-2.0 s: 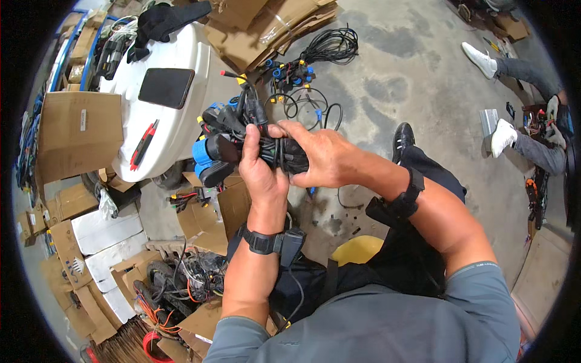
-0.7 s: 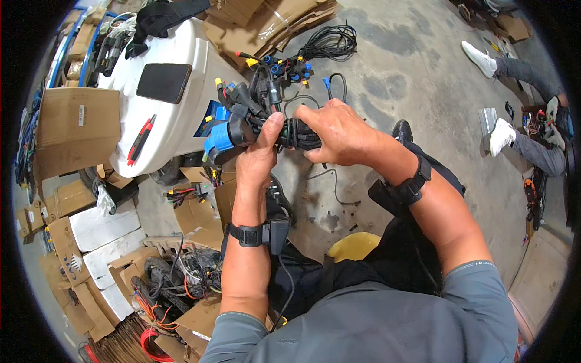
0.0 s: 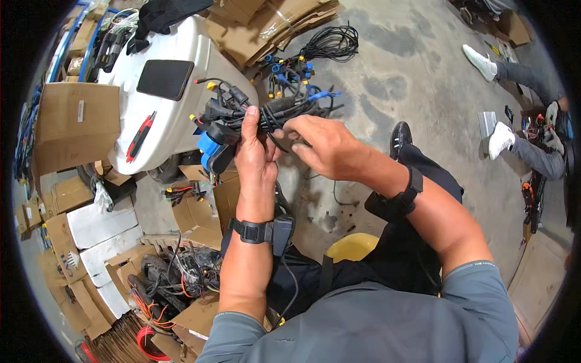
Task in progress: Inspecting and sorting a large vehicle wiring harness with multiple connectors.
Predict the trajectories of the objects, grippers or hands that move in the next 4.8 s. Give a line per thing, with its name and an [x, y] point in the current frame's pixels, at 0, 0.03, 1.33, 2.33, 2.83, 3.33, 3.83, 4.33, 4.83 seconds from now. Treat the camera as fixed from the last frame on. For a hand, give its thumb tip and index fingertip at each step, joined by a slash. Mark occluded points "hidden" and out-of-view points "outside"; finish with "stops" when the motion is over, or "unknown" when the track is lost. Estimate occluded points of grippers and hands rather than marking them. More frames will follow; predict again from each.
black wiring harness bundle with blue connectors: [259, 118] [258, 119] [271, 119] [297, 136] [302, 145] [323, 185] [334, 178] [321, 154] [325, 155]
left hand: [251, 109]/[270, 118] [248, 108]/[266, 118] [275, 133]/[280, 132] [298, 133]/[311, 126] [318, 158]/[323, 125] [313, 202]/[323, 187] [320, 191]/[327, 175] [326, 171]/[318, 149] [331, 172]/[316, 162]
right hand: [299, 152]/[293, 135] [300, 154]/[292, 136] [283, 205]/[284, 201] [340, 136]/[340, 138] [339, 131]/[344, 127] [355, 116]/[361, 109] [354, 118]/[360, 114] [341, 157]/[348, 154] [346, 174]/[357, 170]

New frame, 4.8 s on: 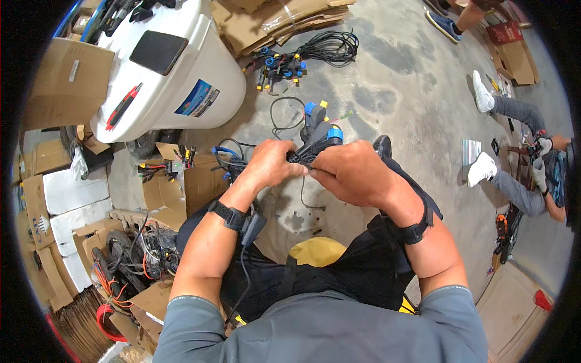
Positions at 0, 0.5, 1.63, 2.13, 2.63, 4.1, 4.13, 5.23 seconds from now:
black wiring harness bundle with blue connectors: [300, 154] [300, 149] [307, 158] [291, 141] [295, 145] [326, 84] [321, 85] [291, 82]
left hand: [304, 173]/[290, 159] [304, 165]/[293, 150] [299, 177]/[294, 164] [294, 160]/[280, 144] [296, 161]/[287, 150] [290, 136]/[282, 135] [284, 137]/[276, 135] [289, 125]/[278, 123]
right hand: [317, 176]/[328, 173] [310, 185]/[308, 178] [317, 185]/[315, 180] [317, 188]/[320, 184] [296, 200]/[301, 199] [412, 102]/[411, 93] [411, 101]/[411, 94] [327, 105]/[325, 109]

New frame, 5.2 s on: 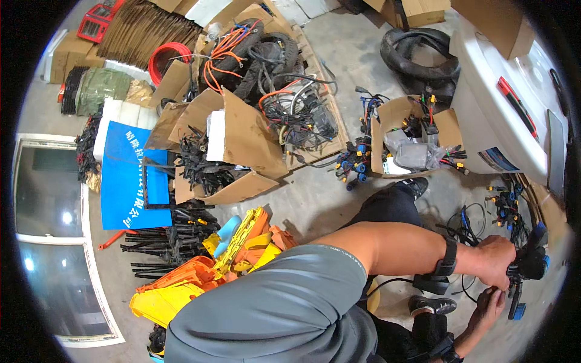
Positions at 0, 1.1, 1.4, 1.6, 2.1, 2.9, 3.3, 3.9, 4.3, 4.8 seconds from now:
black wiring harness bundle with blue connectors: [517, 268] [495, 265] [499, 259] [495, 253] [486, 273] [479, 267] [468, 268] [445, 285] [474, 276] [472, 276]
left hand: [497, 283]/[496, 268] [488, 283]/[491, 275] [483, 276]/[487, 270] [477, 267]/[478, 263] [473, 286]/[483, 276] [467, 270]/[474, 258] [460, 273]/[466, 261] [439, 284]/[441, 277] [460, 289]/[470, 287] [457, 278]/[478, 266]
right hand: [499, 289]/[495, 286] [471, 280]/[478, 267] [480, 272]/[481, 257] [475, 271]/[480, 259] [473, 289]/[475, 287] [435, 317]/[438, 308] [480, 300]/[483, 284] [463, 272]/[470, 268] [481, 279]/[492, 271] [497, 278]/[504, 269]

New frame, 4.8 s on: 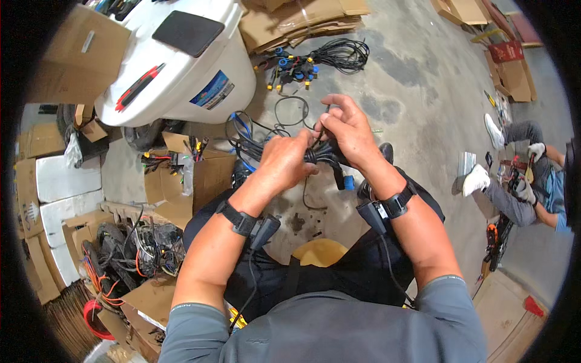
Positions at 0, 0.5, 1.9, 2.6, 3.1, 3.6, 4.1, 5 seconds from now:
black wiring harness bundle with blue connectors: [313, 152] [327, 132] [320, 135] [320, 168] [309, 157] [273, 126] [277, 120] [296, 122]
left hand: [313, 170]/[308, 141] [313, 159]/[304, 153] [317, 148]/[301, 140] [315, 187]/[300, 169] [312, 179]/[297, 163] [293, 139]/[272, 135] [297, 132]/[276, 128] [306, 148]/[300, 136]
right hand: [323, 118]/[321, 103] [304, 128]/[294, 121] [373, 119]/[370, 88] [374, 89]/[368, 67] [388, 84]/[390, 74] [340, 152]/[343, 144] [309, 150]/[301, 149] [333, 154]/[328, 155]

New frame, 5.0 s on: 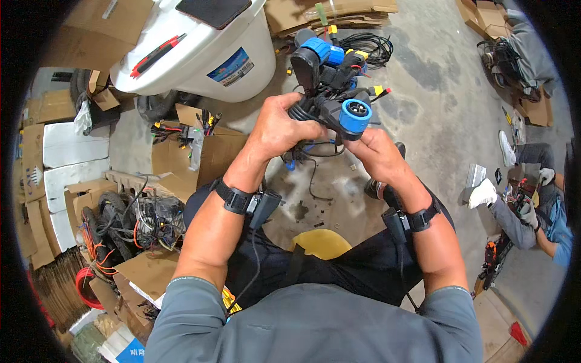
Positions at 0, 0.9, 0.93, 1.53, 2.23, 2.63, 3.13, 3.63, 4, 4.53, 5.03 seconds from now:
black wiring harness bundle with blue connectors: [313, 104] [317, 125] [319, 127] [343, 163] [336, 146] [332, 141] [339, 116] [330, 126] [334, 118] [359, 98] [335, 105]
left hand: [321, 131]/[316, 119] [321, 144]/[310, 121] [320, 146]/[310, 124] [338, 179]/[332, 164] [331, 163]/[328, 135] [330, 158]/[325, 131] [329, 152]/[324, 134] [337, 144]/[323, 129] [328, 133]/[321, 120] [343, 122]/[348, 117] [331, 111]/[337, 116]
right hand: [347, 141]/[341, 142] [334, 196]/[329, 185] [333, 191]/[327, 181] [340, 139]/[351, 134] [339, 109]/[346, 97] [339, 112]/[345, 97] [315, 132]/[311, 131] [282, 130]/[289, 129] [286, 122]/[292, 124] [330, 112]/[325, 108] [369, 98]/[360, 107]

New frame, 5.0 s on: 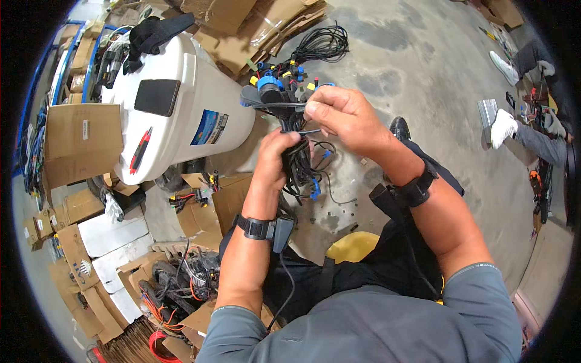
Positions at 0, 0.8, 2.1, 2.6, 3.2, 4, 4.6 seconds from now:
black wiring harness bundle with blue connectors: [290, 127] [291, 134] [274, 136] [270, 141] [266, 145] [307, 155] [337, 170]
left hand: [294, 133]/[305, 132] [294, 134]/[299, 150] [260, 129]/[280, 136] [259, 134]/[279, 137] [252, 143]/[281, 137] [313, 170]/[301, 159] [337, 184]/[329, 173]
right hand: [308, 109]/[308, 120] [331, 91]/[314, 95] [312, 122]/[308, 98] [305, 129]/[308, 125] [293, 139]/[289, 138] [328, 87]/[326, 81] [311, 147]/[318, 142]

